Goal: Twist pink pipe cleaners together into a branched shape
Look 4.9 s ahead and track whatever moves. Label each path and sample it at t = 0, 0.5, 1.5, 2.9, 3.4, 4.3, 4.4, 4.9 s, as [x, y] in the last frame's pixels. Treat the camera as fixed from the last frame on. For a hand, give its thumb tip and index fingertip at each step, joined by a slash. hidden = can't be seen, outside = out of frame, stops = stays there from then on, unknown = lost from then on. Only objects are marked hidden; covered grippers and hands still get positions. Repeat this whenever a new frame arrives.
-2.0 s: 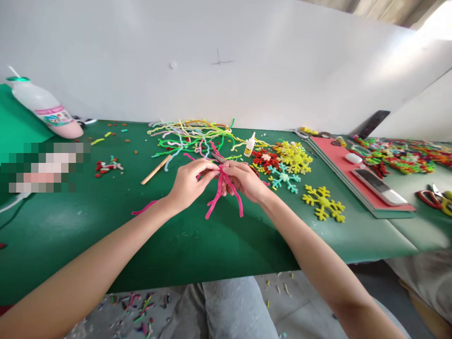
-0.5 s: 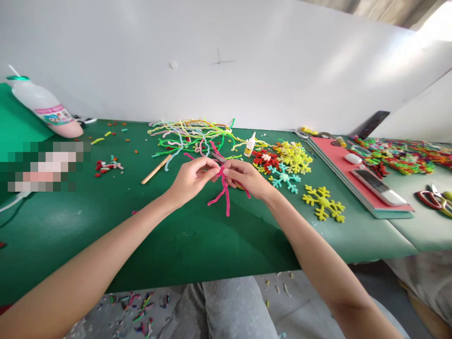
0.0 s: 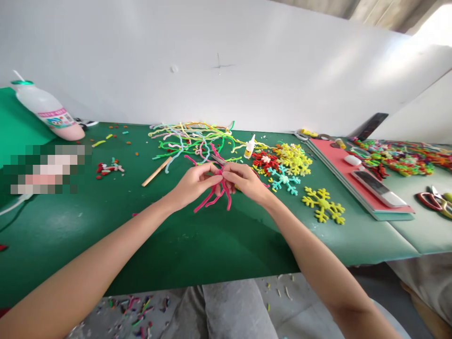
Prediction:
pink pipe cleaner bunch: [220, 182] [219, 186] [225, 179] [224, 179] [224, 177] [225, 177] [225, 177] [224, 172]
left hand: [225, 176]/[220, 181] [225, 183]/[218, 189] [221, 174]/[219, 176] [220, 184]/[217, 186] [223, 178]/[216, 182] [221, 181]/[216, 186] [221, 180]/[215, 187] [223, 181]/[221, 162]
right hand: [222, 172]/[226, 181] [222, 179]/[228, 188] [227, 172]/[223, 195] [223, 185]/[227, 184] [222, 179]/[226, 180] [223, 182]/[228, 183] [223, 181]/[230, 183] [223, 172]/[230, 180]

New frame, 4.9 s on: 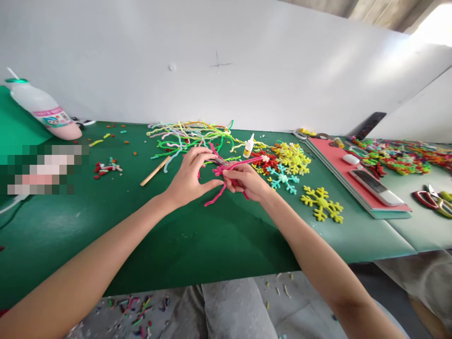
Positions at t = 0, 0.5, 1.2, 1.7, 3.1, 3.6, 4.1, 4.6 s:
pink pipe cleaner bunch: [222, 171] [224, 174] [222, 175] [223, 175] [215, 176] [219, 181] [220, 182] [222, 184]
left hand: [222, 180]/[219, 162] [218, 181]/[218, 183] [219, 177]/[213, 183] [215, 179]/[218, 181] [216, 169]/[211, 175] [222, 176]/[211, 182] [222, 176]/[215, 182] [220, 182]/[216, 184]
right hand: [222, 172]/[229, 179] [220, 178]/[231, 185] [218, 180]/[227, 183] [220, 178]/[230, 183] [215, 177]/[220, 181] [220, 174]/[225, 184] stops

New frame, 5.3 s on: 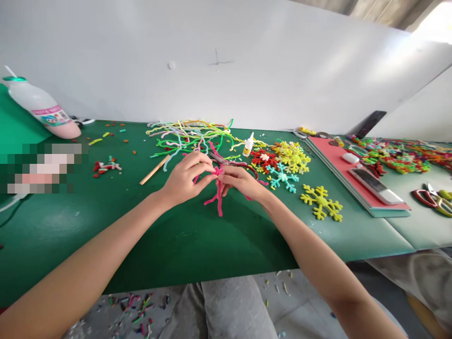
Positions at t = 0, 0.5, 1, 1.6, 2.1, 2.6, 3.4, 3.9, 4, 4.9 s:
left hand: [215, 175]/[215, 174] [222, 178]/[219, 179] [219, 174]/[220, 174] [218, 173]/[216, 174] [219, 176]/[211, 180] [218, 177]/[211, 181] [218, 177]/[216, 183] [218, 176]/[218, 177] stops
right hand: [218, 177]/[220, 184] [223, 184]/[228, 190] [222, 182]/[229, 188] [218, 171]/[219, 179] [222, 178]/[219, 181] [223, 177]/[220, 181] [218, 180]/[222, 186] [221, 178]/[223, 184] [221, 179]/[224, 185] [215, 180]/[223, 191]

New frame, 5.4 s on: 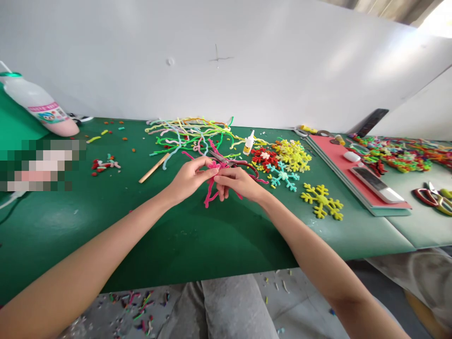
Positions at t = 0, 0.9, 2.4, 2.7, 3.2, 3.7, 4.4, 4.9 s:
pink pipe cleaner bunch: [215, 174] [199, 165] [216, 175] [216, 176] [216, 175] [221, 176] [218, 178] [216, 176]
left hand: [220, 170]/[216, 174] [199, 149]/[193, 158] [221, 172]/[217, 178] [220, 173]/[215, 180] [220, 170]/[217, 175] [222, 173]/[220, 176] stops
right hand: [213, 178]/[217, 188] [204, 184]/[215, 196] [222, 172]/[220, 172] [222, 171]/[220, 170] [224, 168]/[222, 172] [222, 177]/[223, 178] [218, 170]/[222, 173] [218, 171]/[220, 173]

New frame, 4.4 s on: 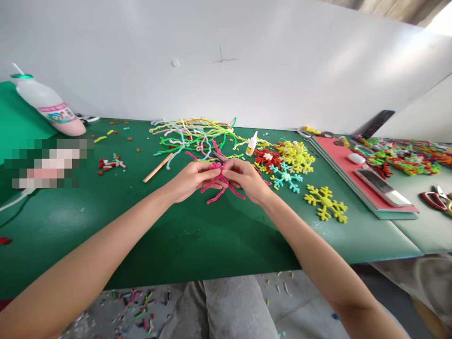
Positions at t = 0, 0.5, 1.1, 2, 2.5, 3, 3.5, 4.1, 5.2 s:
left hand: [223, 172]/[224, 175] [223, 174]/[223, 177] [222, 182]/[218, 186] [221, 171]/[220, 176] [225, 175]/[217, 181] [225, 176]/[214, 183] [222, 179]/[215, 185] [223, 178]/[215, 184] [223, 173]/[221, 178]
right hand: [221, 170]/[226, 174] [221, 171]/[224, 173] [222, 180]/[219, 184] [222, 174]/[223, 178] [224, 175]/[229, 185] [225, 170]/[234, 181] [222, 177]/[233, 182] [224, 176]/[234, 183] [225, 167]/[227, 175]

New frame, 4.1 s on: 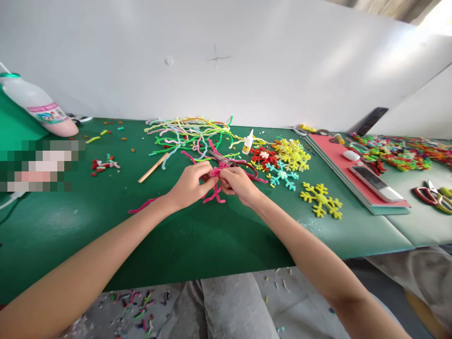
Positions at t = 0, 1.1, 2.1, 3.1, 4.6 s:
left hand: [218, 178]/[210, 184] [218, 173]/[216, 177] [216, 170]/[214, 176] [216, 166]/[212, 172] [219, 178]/[214, 179]
right hand: [219, 176]/[229, 182] [220, 166]/[222, 174] [218, 166]/[219, 170] [216, 169]/[218, 179] [217, 174]/[222, 184]

